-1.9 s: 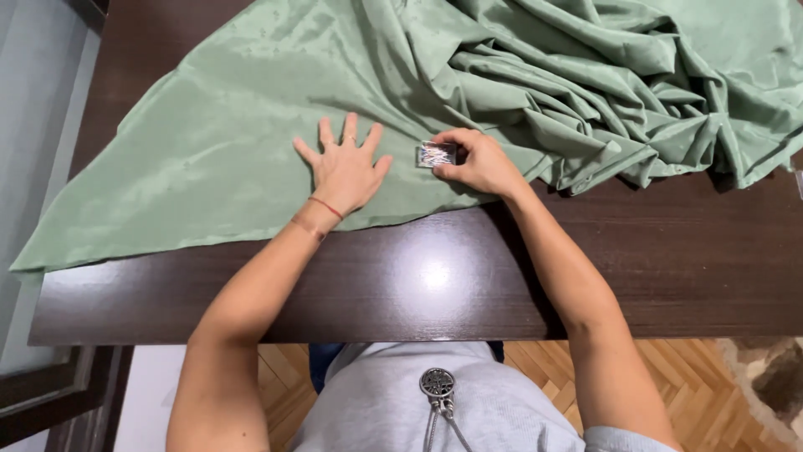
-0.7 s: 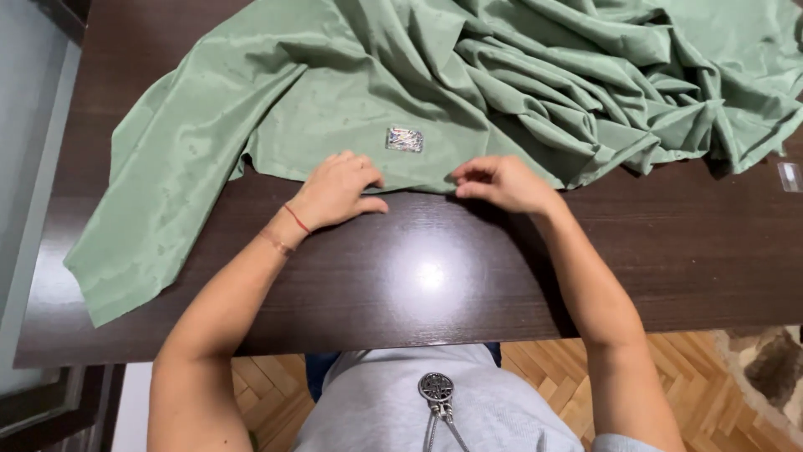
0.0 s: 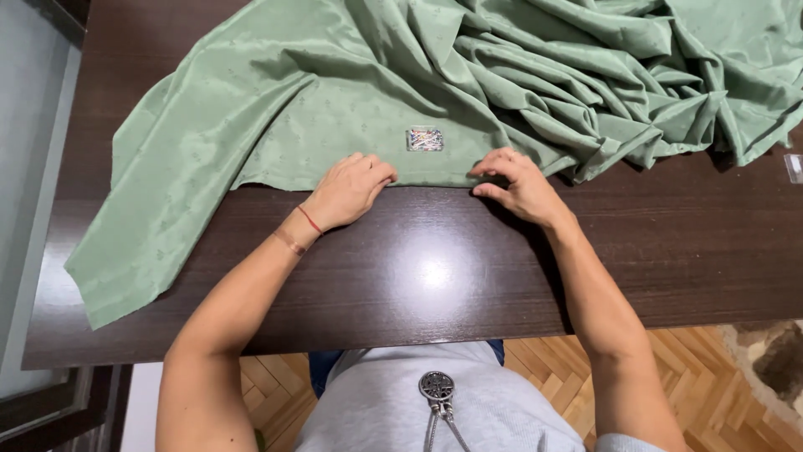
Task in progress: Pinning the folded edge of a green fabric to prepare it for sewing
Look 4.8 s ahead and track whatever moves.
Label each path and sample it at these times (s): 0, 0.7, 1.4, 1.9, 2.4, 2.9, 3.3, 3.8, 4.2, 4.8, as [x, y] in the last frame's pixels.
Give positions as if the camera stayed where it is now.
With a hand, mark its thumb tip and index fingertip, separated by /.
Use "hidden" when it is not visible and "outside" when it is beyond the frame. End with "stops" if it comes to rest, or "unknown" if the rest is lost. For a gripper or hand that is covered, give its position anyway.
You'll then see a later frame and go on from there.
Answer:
left hand: [390, 181]/[388, 178] [401, 180]/[389, 178] [396, 172]/[382, 178] [391, 177]/[373, 183] [410, 180]/[420, 190] [410, 182]/[426, 192] [417, 192]/[421, 189] [420, 188]/[421, 187] [418, 190]/[416, 191] [412, 186]/[416, 178]
right hand: [471, 192]/[471, 174] [468, 192]/[466, 179] [468, 179]/[469, 176] [467, 185]/[472, 178] [461, 183]/[455, 167] [414, 147]/[420, 143] [416, 144]/[422, 139] [420, 146]/[416, 143] [432, 159]/[433, 159] [425, 175]/[429, 169]

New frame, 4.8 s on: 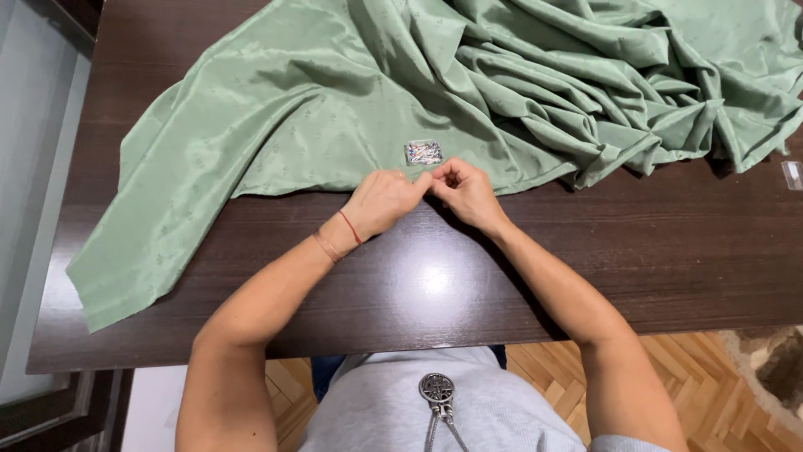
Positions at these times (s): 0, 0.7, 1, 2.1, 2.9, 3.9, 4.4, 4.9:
left hand: [415, 192]/[419, 185] [413, 195]/[413, 193] [410, 190]/[411, 194] [307, 220]/[305, 215] [346, 189]/[347, 191] [359, 198]/[356, 199] [362, 187]/[347, 198] [367, 185]/[373, 193]
right hand: [427, 182]/[431, 176] [425, 190]/[428, 184] [427, 194]/[431, 187] [429, 207]/[431, 186] [463, 203]/[462, 192] [461, 198]/[465, 198] [460, 194]/[464, 190] [476, 191]/[475, 185]

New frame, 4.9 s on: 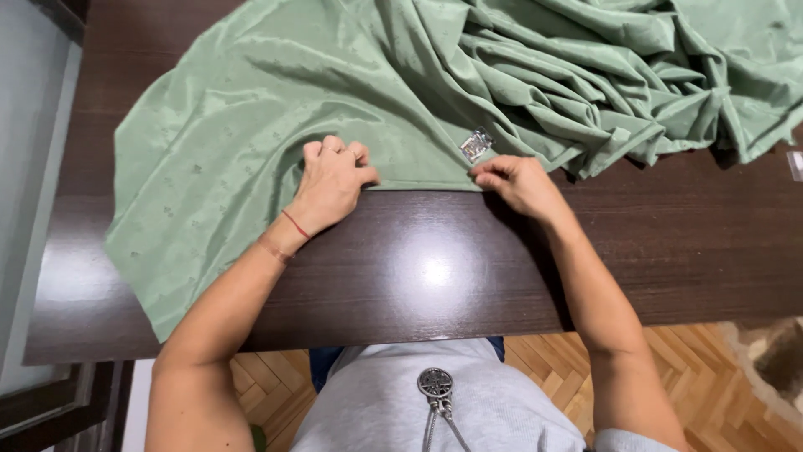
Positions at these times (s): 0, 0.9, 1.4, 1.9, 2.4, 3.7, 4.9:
left hand: [363, 176]/[370, 183] [348, 187]/[355, 197] [369, 203]/[354, 206] [388, 204]/[385, 200] [375, 207]/[381, 209] [384, 199]/[407, 208] [377, 194]/[402, 203]
right hand: [475, 181]/[474, 175] [488, 204]/[484, 200] [472, 196]/[483, 198] [472, 200]/[483, 198] [467, 205]/[449, 202] [468, 151]/[470, 157] [416, 199]/[420, 189]

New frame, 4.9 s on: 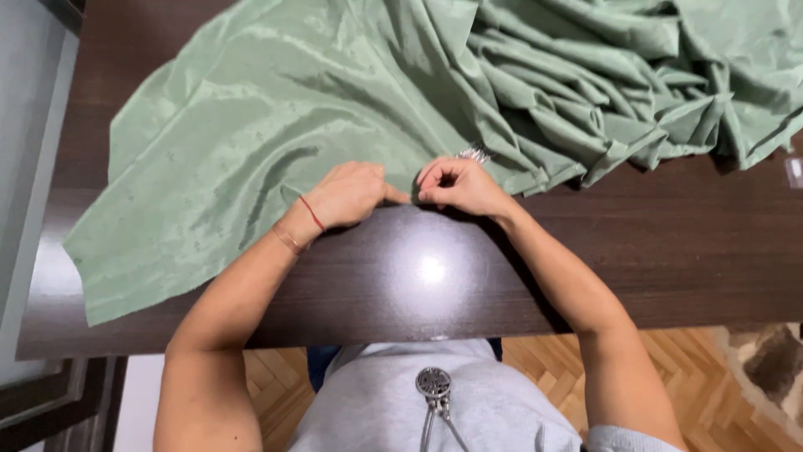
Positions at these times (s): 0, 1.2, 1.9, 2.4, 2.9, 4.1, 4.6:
green fabric: [424, 100] [424, 97] [425, 96] [423, 95] [430, 90] [449, 74] [459, 66]
small clear box of pins: [473, 157] [473, 157] [473, 157] [483, 159] [453, 147] [393, 121] [399, 86]
left hand: [380, 194]/[405, 203] [404, 199]/[393, 205] [401, 196]/[391, 201] [393, 198]/[393, 192] [387, 147]/[376, 114] [316, 197]/[317, 138] [320, 151]/[308, 68]
right hand: [420, 200]/[423, 190] [417, 200]/[423, 193] [410, 201]/[412, 189] [490, 162]/[456, 142] [457, 165]/[438, 130] [391, 141]/[389, 111] [407, 107]/[395, 62]

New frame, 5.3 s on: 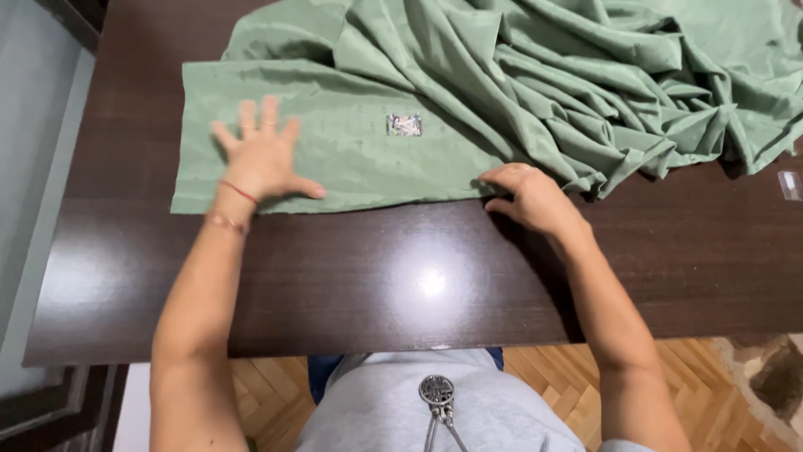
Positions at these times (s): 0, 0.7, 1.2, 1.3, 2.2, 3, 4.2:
left hand: [325, 200]/[293, 125] [364, 191]/[360, 182] [380, 203]/[372, 192] [379, 201]/[371, 195] [375, 187]/[355, 193] [405, 193]/[424, 196] [398, 195]/[417, 196]
right hand: [484, 207]/[479, 179] [460, 204]/[458, 191] [460, 205]/[458, 194] [459, 206]/[458, 196] [459, 192]/[467, 186] [399, 130]/[404, 125] [435, 176]/[436, 178]

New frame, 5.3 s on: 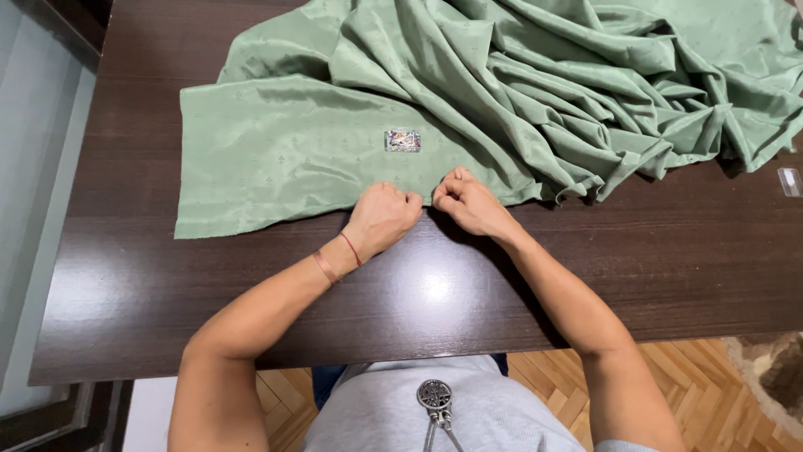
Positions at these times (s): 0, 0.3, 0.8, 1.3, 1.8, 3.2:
green fabric: [467, 107] [467, 106] [467, 106] [471, 107] [465, 110] [497, 90]
small clear box of pins: [403, 141] [403, 141] [403, 141] [403, 141] [399, 145] [431, 120]
left hand: [407, 207]/[406, 200] [408, 204]/[406, 200] [416, 203]/[406, 210] [386, 217]/[386, 210] [366, 225]/[358, 208] [442, 160]/[418, 114]
right hand: [433, 200]/[437, 203] [437, 201]/[438, 203] [433, 205]/[435, 204] [442, 201]/[453, 189] [401, 147]/[407, 147] [435, 121]/[423, 113]

